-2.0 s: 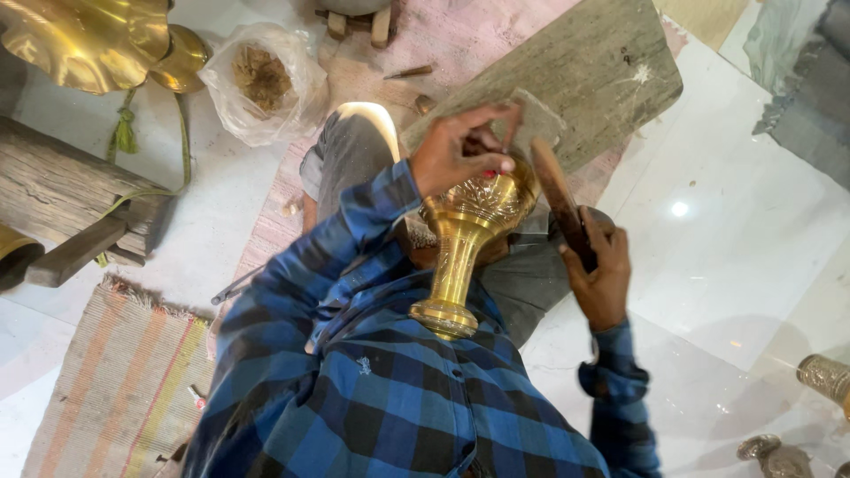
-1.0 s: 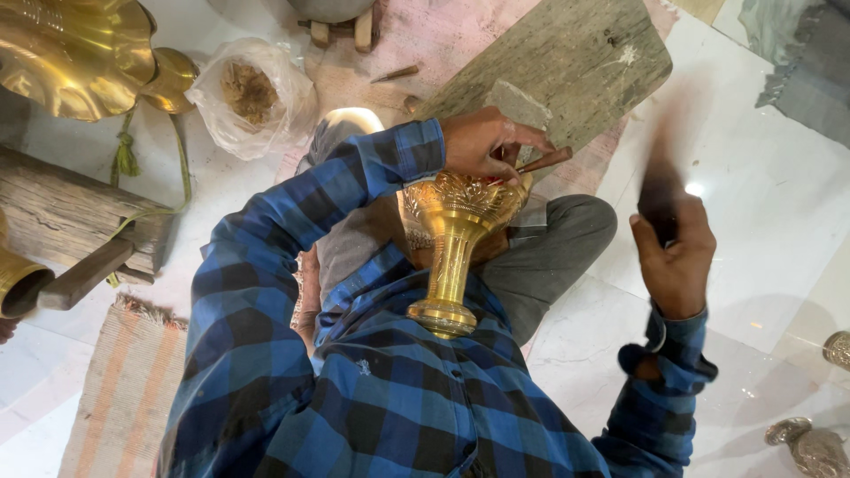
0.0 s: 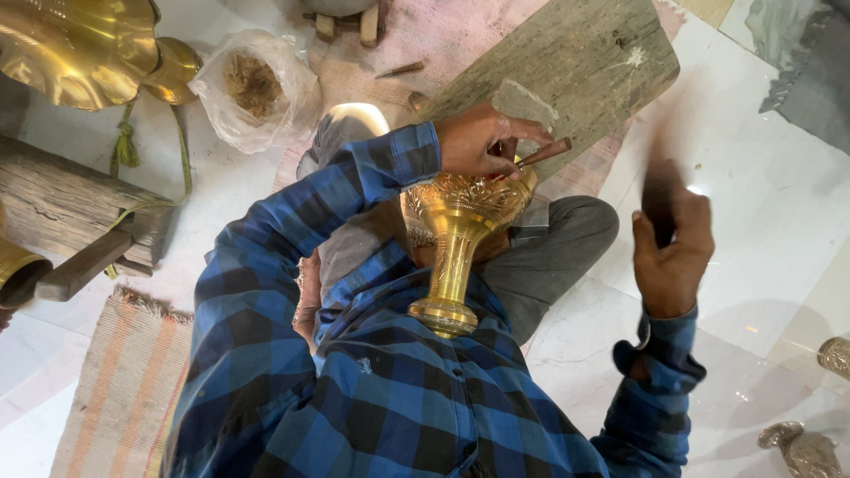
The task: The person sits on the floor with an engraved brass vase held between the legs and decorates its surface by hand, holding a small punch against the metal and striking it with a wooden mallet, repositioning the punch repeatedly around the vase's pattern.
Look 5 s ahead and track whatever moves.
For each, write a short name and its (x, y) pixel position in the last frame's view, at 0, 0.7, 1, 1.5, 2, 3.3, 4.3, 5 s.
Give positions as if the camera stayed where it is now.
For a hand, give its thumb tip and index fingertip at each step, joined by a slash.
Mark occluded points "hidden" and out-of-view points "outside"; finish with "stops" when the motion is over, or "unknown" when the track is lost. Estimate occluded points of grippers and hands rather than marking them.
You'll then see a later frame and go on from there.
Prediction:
wooden mallet: (667, 173) (683, 140) (661, 139) (595, 165) (595, 171) (626, 73) (598, 97) (579, 188)
small metal punch: (542, 154) (534, 149) (532, 146) (504, 125) (504, 132) (493, 130) (493, 130) (420, 104)
left hand: (518, 173)/(551, 135) (511, 169)/(543, 129) (503, 165)/(539, 124) (501, 148)/(510, 95) (500, 160)/(504, 112) (489, 164)/(489, 116) (490, 160)/(491, 114) (435, 132)/(415, 86)
right hand: (637, 217)/(663, 176) (654, 193)/(702, 142) (656, 196)/(682, 136) (625, 207)/(619, 164) (631, 189)/(607, 157) (653, 141)/(643, 77) (663, 134)/(629, 76) (573, 230)/(592, 195)

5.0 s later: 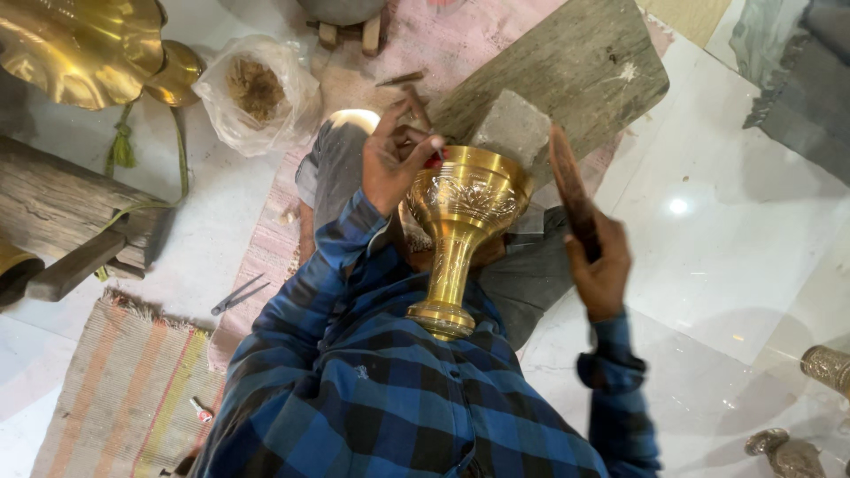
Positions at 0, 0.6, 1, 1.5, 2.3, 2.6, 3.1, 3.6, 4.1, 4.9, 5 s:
wooden mallet: (574, 197) (531, 241) (492, 290) (480, 299) (445, 315) (438, 322) (495, 267) (561, 206) (549, 155) (563, 154) (587, 192)
small metal punch: (420, 112) (400, 149) (383, 212) (407, 220) (393, 209) (397, 216) (414, 210) (451, 185) (452, 186) (454, 175) (473, 169)
left hand: (435, 139)/(416, 94) (417, 171)/(402, 137) (402, 223)/(381, 196) (429, 241)/(413, 209) (416, 229)/(402, 202) (418, 234)/(405, 209) (431, 222)/(418, 205) (467, 196)/(457, 180) (462, 195)/(455, 177) (466, 182)/(458, 155) (483, 191)/(486, 160)
right hand: (567, 238)/(586, 204) (512, 265)/(531, 241) (467, 312)/(474, 303) (459, 325)/(466, 292) (448, 323)/(461, 282) (442, 326)/(454, 284) (478, 295)/(490, 287) (578, 246)/(586, 203) (599, 211)/(589, 153) (608, 206)/(594, 158) (605, 212)/(582, 172)

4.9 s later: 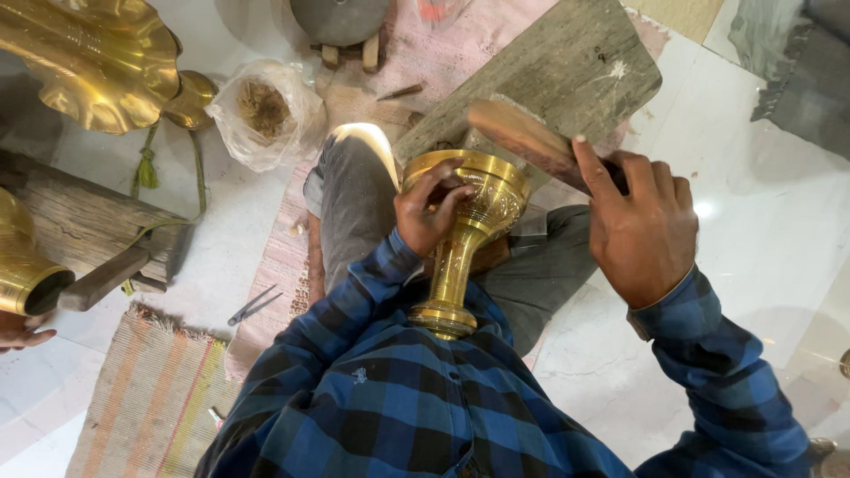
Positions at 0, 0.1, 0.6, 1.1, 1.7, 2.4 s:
wooden mallet: (555, 151) (584, 189) (606, 151) (638, 144) (543, 239) (584, 259)
small metal punch: (454, 181) (471, 173) (489, 176) (491, 173) (514, 211) (519, 216)
left hand: (466, 187)/(457, 161) (483, 194)/(483, 164) (482, 197)/(492, 160) (486, 197)/(500, 156) (498, 216)/(527, 208) (494, 220)/(524, 212)
right hand: (603, 201)/(585, 153) (605, 208)/(578, 169) (605, 199)/(632, 147) (621, 197)/(662, 145) (533, 270)/(557, 235) (565, 278)/(600, 256)

